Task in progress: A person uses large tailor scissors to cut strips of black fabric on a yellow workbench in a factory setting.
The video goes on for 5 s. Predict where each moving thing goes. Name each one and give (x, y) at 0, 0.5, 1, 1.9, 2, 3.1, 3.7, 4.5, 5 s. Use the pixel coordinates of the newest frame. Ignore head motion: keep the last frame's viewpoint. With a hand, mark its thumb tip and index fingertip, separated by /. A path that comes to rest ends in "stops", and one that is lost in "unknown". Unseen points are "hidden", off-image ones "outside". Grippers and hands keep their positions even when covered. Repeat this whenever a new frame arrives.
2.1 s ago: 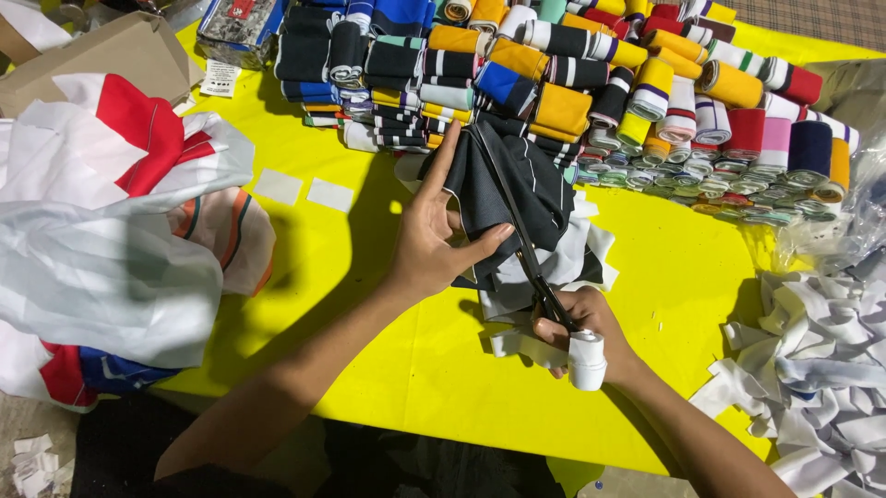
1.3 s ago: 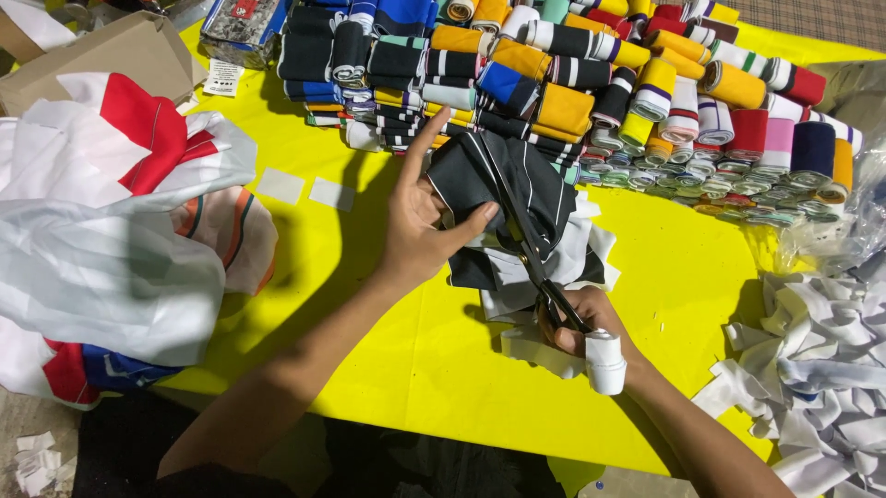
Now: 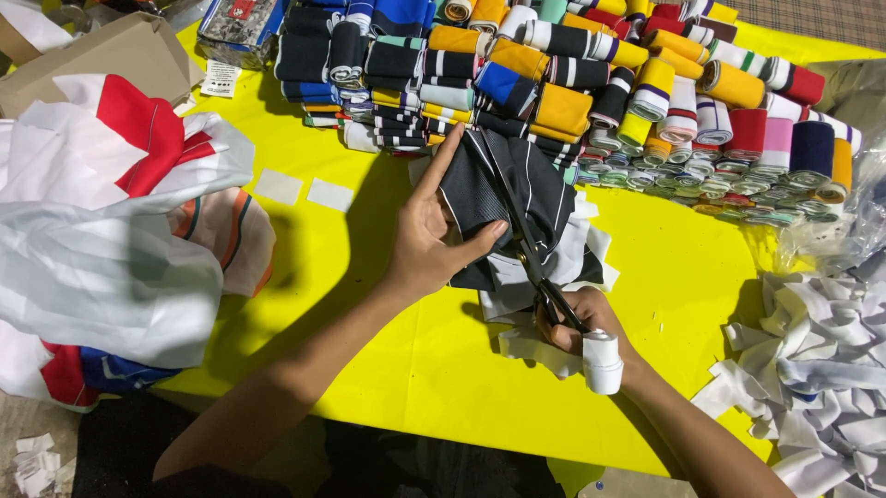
left hand: (504, 225)/(453, 117) (465, 180)/(448, 127) (505, 217)/(447, 114) (505, 224)/(442, 123) (505, 225)/(441, 124) (492, 210)/(447, 127) (492, 212)/(439, 128) (494, 219)/(442, 131) (497, 225)/(444, 133)
right hand: (542, 329)/(554, 338) (539, 316)/(544, 338) (543, 336)/(550, 340) (543, 336)/(546, 339) (541, 336)/(546, 339) (546, 338)/(549, 341) (549, 345)/(551, 345) (554, 346)/(549, 354) (538, 334)/(549, 342)

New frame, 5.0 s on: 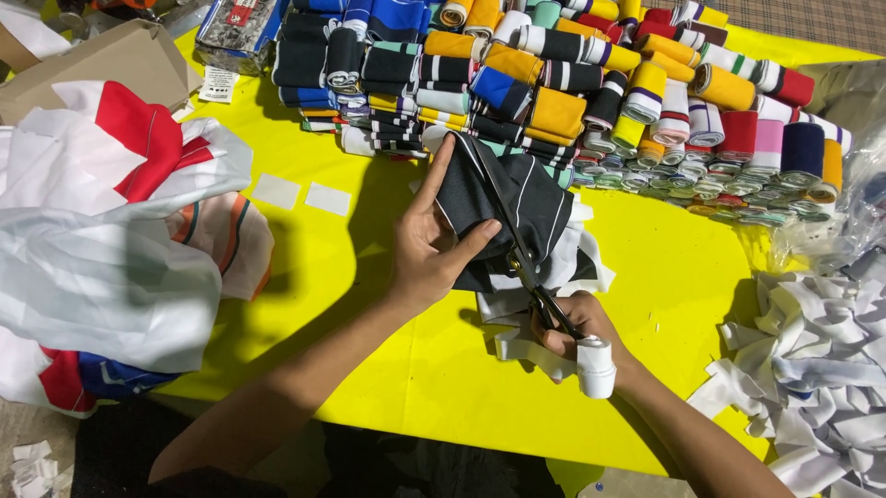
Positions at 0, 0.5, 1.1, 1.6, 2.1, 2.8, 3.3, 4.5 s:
large tailor scissors with white-wrapped handle: (526, 270) (527, 271) (526, 272) (524, 269) (521, 268) (517, 266) (505, 266) (509, 271)
left hand: (494, 228)/(441, 137) (502, 233)/(449, 137) (471, 194)/(407, 108) (459, 195)/(432, 137) (454, 176)/(437, 127) (472, 189)/(454, 153) (472, 200)/(462, 156) (483, 208)/(442, 139)
right hand: (536, 335)/(547, 344) (533, 327)/(544, 341) (534, 333)/(544, 341) (535, 338)/(540, 339) (537, 337)/(539, 342) (558, 326)/(544, 364) (555, 339)/(527, 368) (532, 330)/(525, 347)

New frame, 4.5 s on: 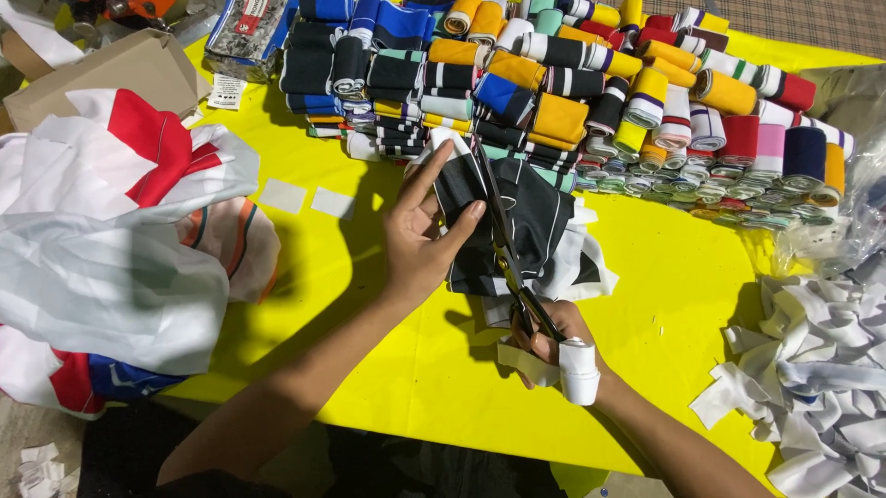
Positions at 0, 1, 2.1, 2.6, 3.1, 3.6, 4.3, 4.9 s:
large tailor scissors with white-wrapped handle: (512, 274) (512, 273) (515, 274) (518, 271) (520, 270) (524, 267) (525, 270) (542, 271)
left hand: (485, 211)/(445, 144) (489, 219)/(448, 148) (496, 226)/(458, 155) (494, 233)/(460, 163) (503, 242)/(470, 168) (505, 244)/(474, 170) (455, 188)/(430, 134) (457, 201)/(451, 131)
right hand: (534, 333)/(528, 350) (528, 330)/(527, 349) (530, 332)/(530, 354) (524, 332)/(526, 352) (534, 326)/(535, 345) (530, 319)/(531, 341) (550, 338)/(549, 360) (583, 330)/(580, 335)

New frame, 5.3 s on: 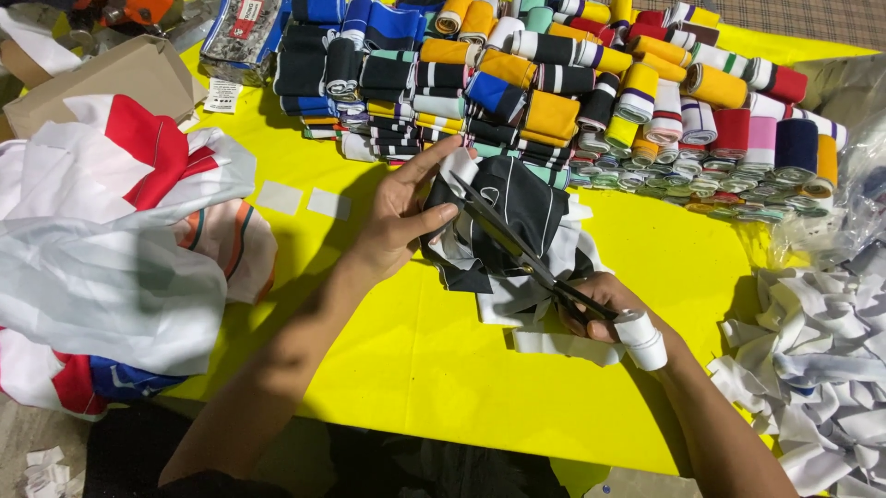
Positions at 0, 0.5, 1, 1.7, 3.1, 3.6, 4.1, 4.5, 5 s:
left hand: (457, 211)/(460, 139) (469, 200)/(457, 140) (465, 217)/(463, 135) (456, 223)/(458, 131) (455, 208)/(443, 123) (454, 216)/(451, 127) (458, 207)/(438, 124) (463, 195)/(435, 155) (470, 211)/(443, 149)
right hand: (591, 334)/(576, 334) (589, 330)/(575, 332) (600, 333)/(569, 335) (604, 335)/(565, 335) (572, 332)/(567, 333) (589, 340)/(573, 337) (565, 338)/(569, 342) (564, 328)/(565, 336) (587, 312)/(572, 323)

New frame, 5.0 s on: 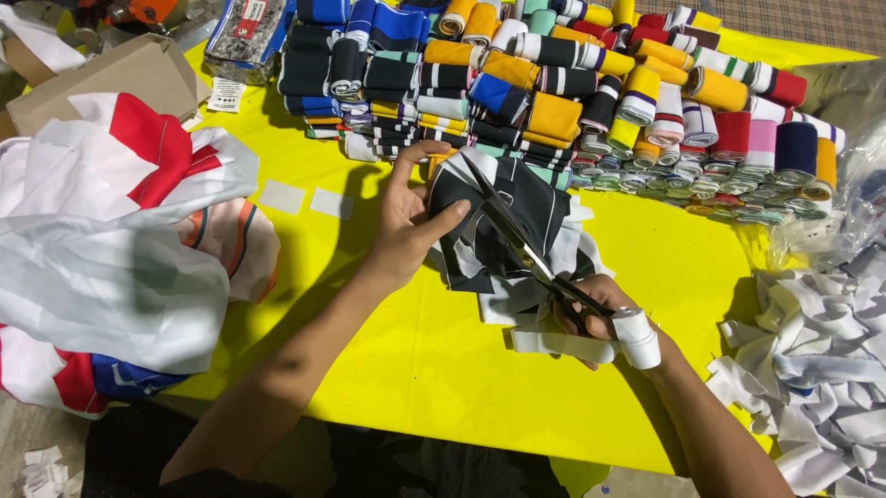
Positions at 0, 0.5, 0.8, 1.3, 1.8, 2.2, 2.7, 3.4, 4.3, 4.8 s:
left hand: (472, 211)/(445, 148) (473, 223)/(462, 164) (478, 226)/(479, 159) (468, 221)/(475, 151) (467, 207)/(466, 143) (470, 213)/(471, 151) (475, 215)/(464, 156) (449, 185)/(440, 160) (458, 205)/(417, 169) (465, 203)/(420, 165)
right hand: (588, 312)/(572, 324) (587, 333)/(567, 334) (581, 335)/(570, 335) (579, 337)/(571, 338) (580, 333)/(571, 334) (567, 325)/(576, 336) (572, 323)/(575, 332) (560, 314)/(559, 336) (543, 324)/(552, 336) (545, 324)/(553, 335)

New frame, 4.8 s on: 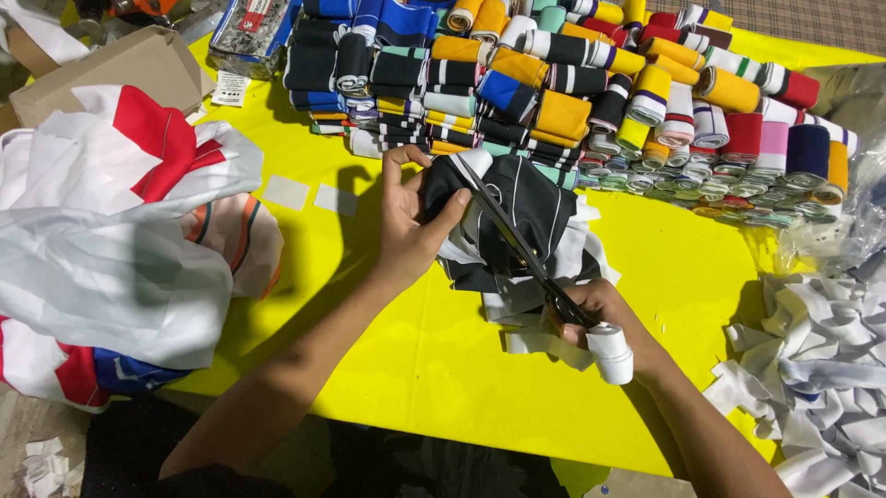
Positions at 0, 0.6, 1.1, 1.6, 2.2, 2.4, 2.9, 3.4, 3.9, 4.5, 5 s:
left hand: (472, 201)/(427, 162) (476, 202)/(430, 161) (474, 202)/(430, 161) (478, 208)/(435, 163) (478, 208)/(437, 164) (467, 197)/(437, 165) (477, 202)/(441, 170) (481, 205)/(446, 171) (485, 211)/(449, 173) stops

